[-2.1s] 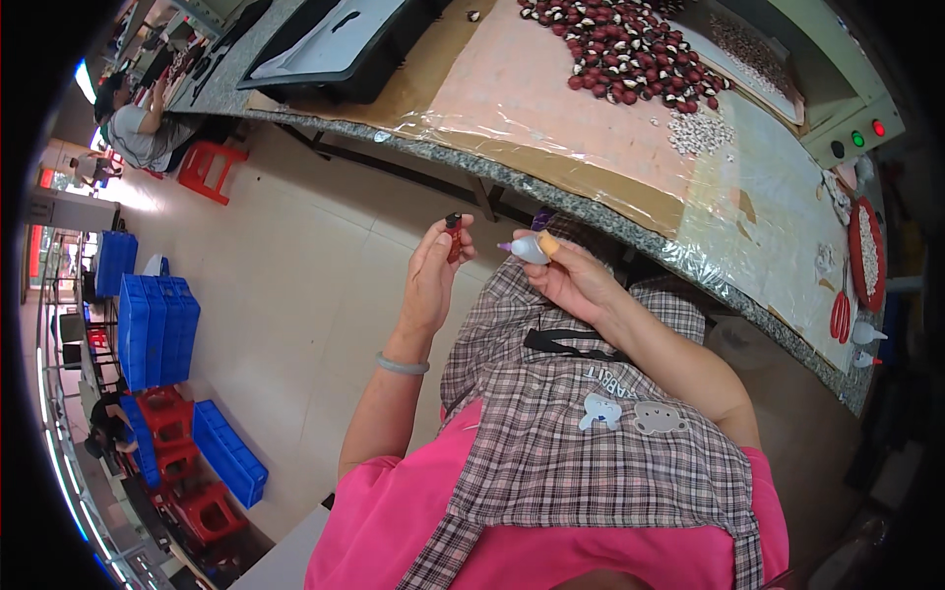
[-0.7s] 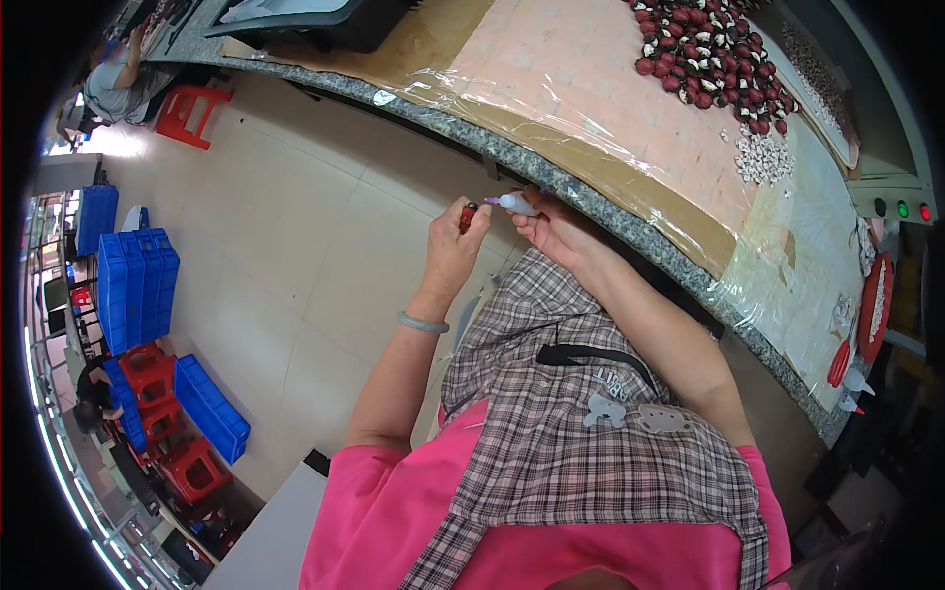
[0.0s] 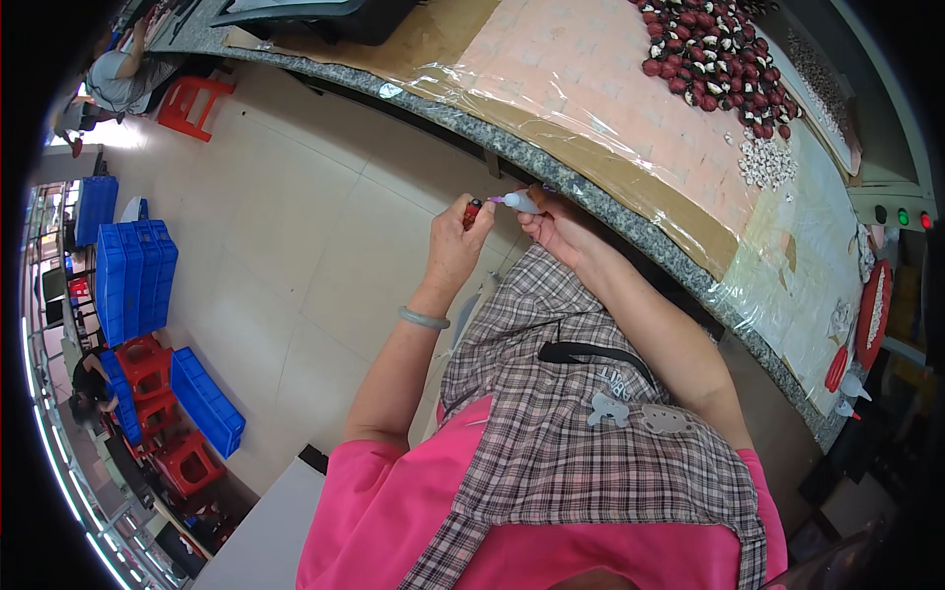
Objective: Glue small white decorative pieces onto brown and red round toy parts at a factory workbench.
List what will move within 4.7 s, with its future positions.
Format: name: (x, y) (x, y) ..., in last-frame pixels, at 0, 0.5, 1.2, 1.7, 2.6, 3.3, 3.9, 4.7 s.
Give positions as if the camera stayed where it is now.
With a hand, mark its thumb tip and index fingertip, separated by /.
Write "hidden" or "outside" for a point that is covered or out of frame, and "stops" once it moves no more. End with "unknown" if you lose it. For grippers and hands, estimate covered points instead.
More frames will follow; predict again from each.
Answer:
red lighter: (471, 214) (472, 214) (473, 215) (473, 214) (474, 214) (474, 214) (474, 215) (460, 232)
left hand: (491, 205)/(472, 223) (494, 206)/(474, 223) (493, 207)/(473, 224) (492, 207)/(474, 224) (493, 207)/(475, 224) (493, 207)/(475, 225) (493, 207)/(476, 224) (483, 229)/(463, 232)

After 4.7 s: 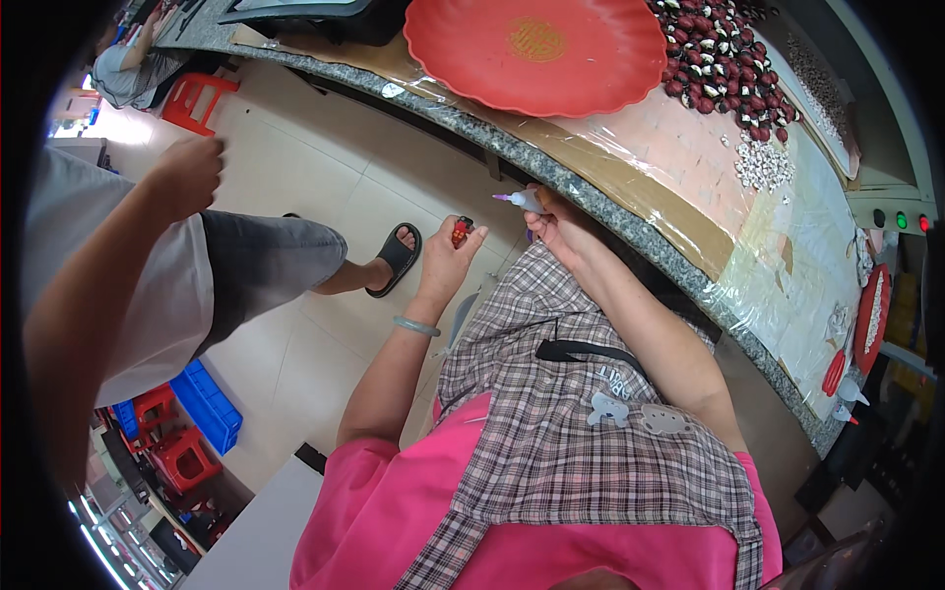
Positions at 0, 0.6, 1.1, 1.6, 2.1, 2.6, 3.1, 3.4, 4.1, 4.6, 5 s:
red lighter: (461, 232) (451, 234) (779, 263) (822, 285) stops
glue bottle with purple nozzle: (526, 201) (519, 306) (801, 353) (822, 331) (817, 287) (810, 290) (810, 293) (813, 285) (819, 290) stops
red and brown round toy part: hidden hidden hidden hidden hidden hidden (800, 167) (783, 222) (760, 235) (753, 239) (750, 245)
left hand: (483, 229)/(463, 232) (457, 237)/(465, 226) (774, 270)/(785, 260) (808, 281)/(825, 272) (788, 140)/(798, 143) (771, 135)/(787, 137) (799, 167)/(810, 153) (782, 222)/(786, 210) (759, 234)/(765, 219) (751, 244)/(760, 227) (746, 250)/(755, 231)
right hand: (540, 188)/(527, 190) (542, 282)/(512, 276) (821, 361)/(804, 318) (836, 340)/(826, 305) (830, 297)/(821, 266) (824, 300)/(813, 268) (827, 305)/(814, 271) (833, 297)/(815, 265) (838, 298)/(827, 267) stops

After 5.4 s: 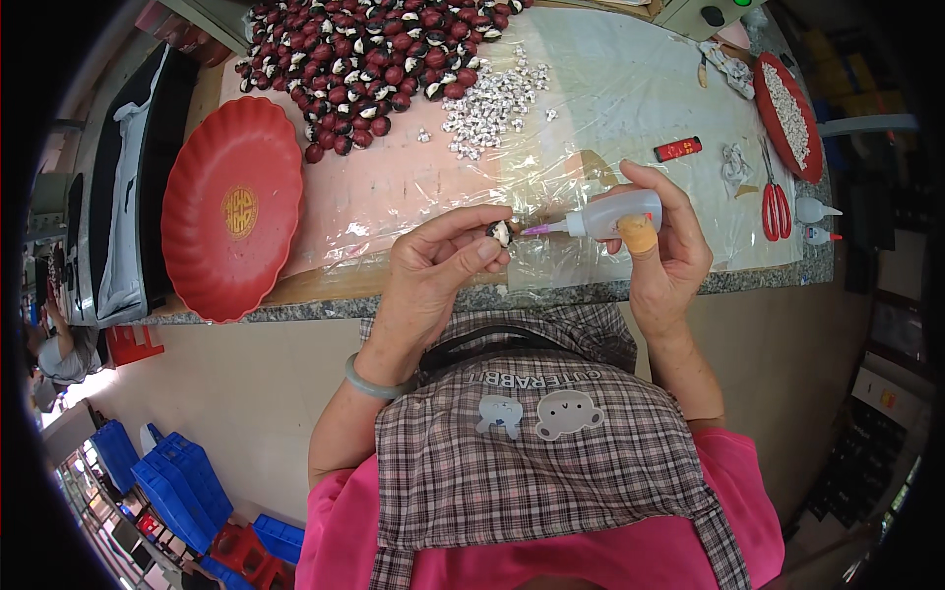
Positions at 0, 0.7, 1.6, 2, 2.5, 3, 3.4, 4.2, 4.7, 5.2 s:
glue bottle with purple nozzle: (614, 215) (620, 218) (582, 114) (582, 105) (576, 198) (566, 216) (567, 232) (591, 239) (559, 214) (577, 226)
red and brown round toy part: (499, 233) (496, 235) (491, 239) (477, 236) (495, 224) (495, 230) (499, 229) (529, 242) (264, 216) (262, 228)
small white decorative piece: hidden hidden hidden (548, 119) (521, 217) (511, 226) (513, 227) (538, 237) (268, 213) (268, 235)
left hand: (492, 245)/(501, 210) (487, 244)/(498, 211) (475, 248)/(488, 214) (467, 245)/(480, 212) (485, 234)/(492, 201) (488, 242)/(494, 208) (495, 244)/(497, 209) (518, 250)/(518, 224) (267, 215)/(262, 191) (367, 150)/(370, 132)
right hand: (628, 216)/(629, 165) (628, 220)/(635, 171) (574, 121)/(567, 105) (558, 121)/(552, 116) (533, 216)/(524, 204) (525, 232)/(516, 219) (525, 238)/(527, 220) (546, 237)/(546, 232) (518, 221)/(509, 195) (535, 237)/(526, 215)

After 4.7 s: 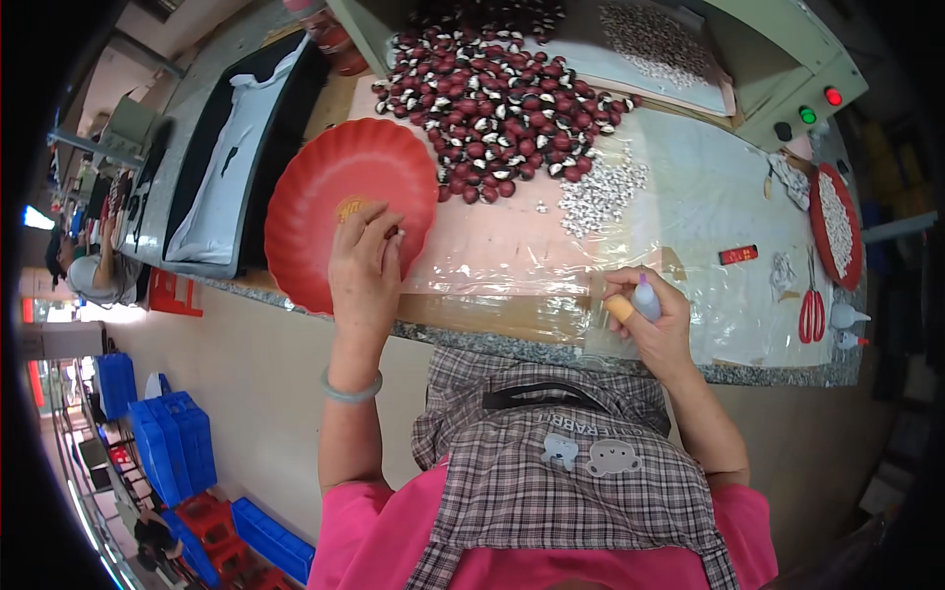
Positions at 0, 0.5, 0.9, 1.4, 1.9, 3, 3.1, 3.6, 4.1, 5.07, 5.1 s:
glue bottle with purple nozzle: (645, 301) (656, 313) (646, 299) (677, 303) (674, 312) (662, 260) (663, 243) (641, 224) (639, 287) (659, 290) (659, 289)
small white decorative piece: (400, 232) (395, 251) stops
red and brown round toy part: hidden hidden (555, 263) (576, 295) (581, 302) (557, 293) (557, 295) (560, 292) (581, 295) (539, 231) (526, 214)
small white decorative piece: hidden hidden hidden hidden hidden hidden hidden hidden (592, 295) (548, 236) (549, 236)
left hand: (401, 234)/(405, 212) (498, 206)/(505, 192) (545, 258)/(558, 245) (566, 295)/(580, 274) (571, 301)/(584, 284) (549, 294)/(561, 272) (549, 295)/(561, 275) (555, 292)/(566, 270) (577, 302)/(584, 277) (550, 236)/(559, 210) (545, 224)/(559, 201)
right hand: (613, 300)/(610, 276) (622, 315)/(619, 296) (646, 304)/(645, 278) (671, 304)/(680, 268) (673, 315)/(684, 264) (645, 267)/(653, 244) (641, 247)/(647, 230) (630, 229)/(639, 216) (605, 297)/(602, 289) (621, 290)/(619, 277) (622, 291)/(621, 278)

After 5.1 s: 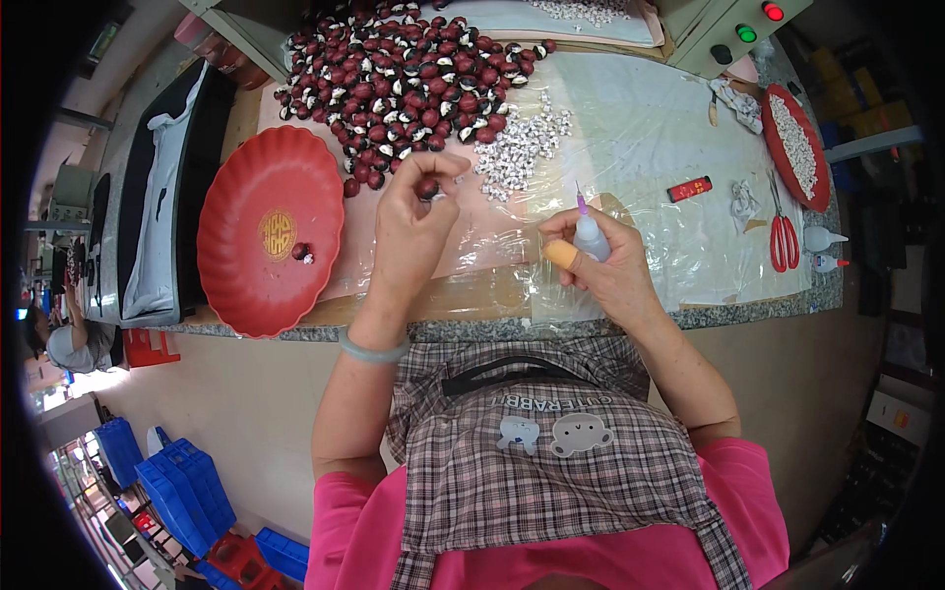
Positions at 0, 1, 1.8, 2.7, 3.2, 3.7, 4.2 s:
glue bottle with purple nozzle: (591, 237) (605, 236) (628, 239) (620, 248) (636, 235) (597, 133) (577, 149)
red and brown round toy part: (427, 187) (472, 187) hidden hidden hidden hidden hidden
red and brown round toy part: hidden (498, 164) (519, 247) (522, 251) (506, 245) (496, 245) (497, 250)
left hand: (450, 193)/(459, 166) (489, 159)/(505, 142) (510, 252)/(522, 224) (517, 255)/(529, 231) (502, 251)/(513, 225) (490, 251)/(502, 224) (489, 257)/(502, 232)
right hand: (548, 247)/(545, 233) (587, 242)/(593, 211) (628, 239)/(632, 183) (605, 254)/(620, 197) (623, 241)/(632, 211) (583, 140)/(586, 125) (577, 156)/(573, 134)

